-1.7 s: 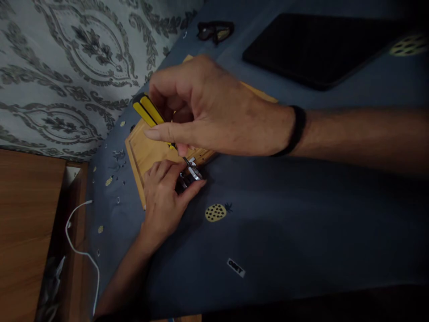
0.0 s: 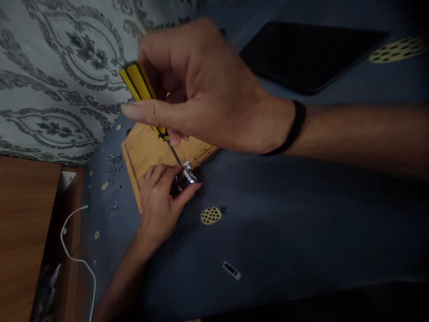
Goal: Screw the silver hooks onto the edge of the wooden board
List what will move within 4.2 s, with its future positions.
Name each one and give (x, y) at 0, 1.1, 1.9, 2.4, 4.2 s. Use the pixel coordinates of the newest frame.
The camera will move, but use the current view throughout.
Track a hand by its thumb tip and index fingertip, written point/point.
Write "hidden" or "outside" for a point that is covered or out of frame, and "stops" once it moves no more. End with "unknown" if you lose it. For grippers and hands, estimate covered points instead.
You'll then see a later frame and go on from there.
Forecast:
yellow and black screwdriver: (147, 104) (149, 134) (148, 107) (157, 120) hidden
right hand: (116, 107)/(153, 100) (135, 140)/(158, 142) (122, 110)/(159, 108) (132, 121)/(168, 111) unknown

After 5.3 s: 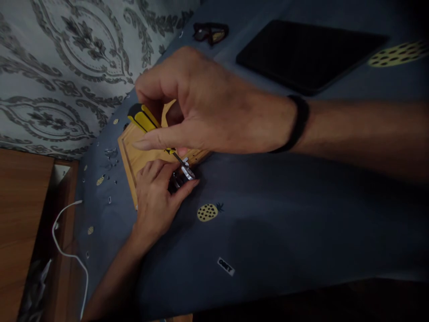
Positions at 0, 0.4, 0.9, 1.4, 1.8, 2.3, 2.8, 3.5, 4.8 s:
yellow and black screwdriver: (154, 131) (150, 134) (154, 102) (161, 122) (162, 121) (152, 133) (153, 134) (145, 89) (156, 134)
right hand: (129, 141)/(166, 125) (137, 138)/(158, 140) (128, 91)/(161, 99) (135, 120)/(172, 107) (139, 122)/(173, 109) (140, 137)/(163, 144) (139, 147)/(167, 136) unknown

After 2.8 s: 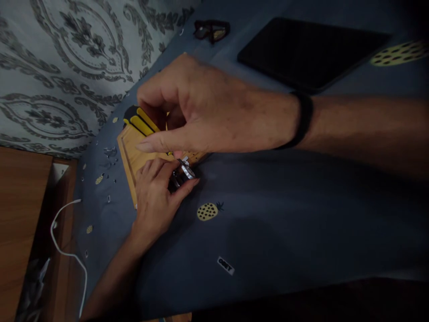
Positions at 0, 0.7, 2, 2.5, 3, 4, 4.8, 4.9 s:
yellow and black screwdriver: (151, 131) hidden (155, 132) (152, 126) (155, 120) (155, 131) stops

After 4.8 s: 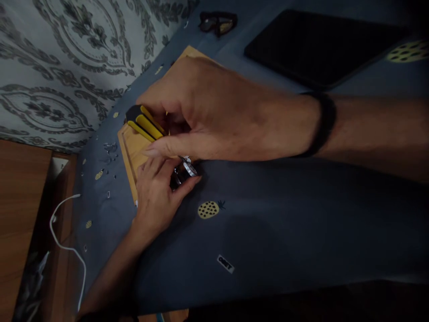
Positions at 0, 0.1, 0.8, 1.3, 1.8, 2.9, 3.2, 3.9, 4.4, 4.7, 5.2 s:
yellow and black screwdriver: (154, 132) (154, 132) (141, 79) (157, 119) (161, 102) (150, 133) (150, 116) (154, 133) (135, 139) (137, 142) (134, 150)
right hand: (139, 147)/(174, 140) (140, 144)/(172, 140) (120, 105)/(130, 83) (137, 121)/(154, 127) (136, 111)/(146, 109) (124, 158)/(159, 146) (128, 134)/(156, 134) (141, 149)/(156, 146) (130, 154)/(141, 149) (131, 151)/(141, 147) (128, 166)/(142, 157)

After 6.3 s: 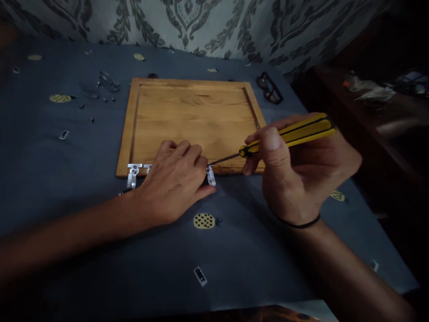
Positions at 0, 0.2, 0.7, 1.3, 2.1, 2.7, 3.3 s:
yellow and black screwdriver: (275, 140) (274, 141) (265, 146) (277, 139) (382, 205) (352, 260) (381, 266)
left hand: (211, 184)/(198, 171) (211, 184)/(199, 170) (210, 183)/(200, 169) (210, 184)/(199, 170) (99, 250)/(109, 217) (96, 275)/(103, 250) (87, 279)/(101, 249)
right hand: (260, 128)/(258, 143) (253, 131)/(255, 145) (227, 146)/(245, 147) (256, 130)/(259, 142) (390, 191)/(358, 188) (385, 274)/(331, 237) outside/(351, 230)

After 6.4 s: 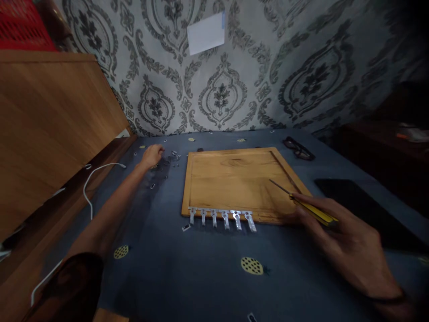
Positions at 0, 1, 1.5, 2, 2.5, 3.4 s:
yellow and black screwdriver: (303, 204) (304, 196) (313, 257) (314, 286) (318, 273) (304, 246)
silver hook: hidden (195, 176) (249, 233) (263, 258) (271, 249) (267, 223)
right hand: (296, 212)/(291, 197) (300, 194)/(299, 190) (277, 253)/(273, 246) (272, 273)/(286, 296) (279, 268)/(281, 277) (301, 245)/(280, 234)

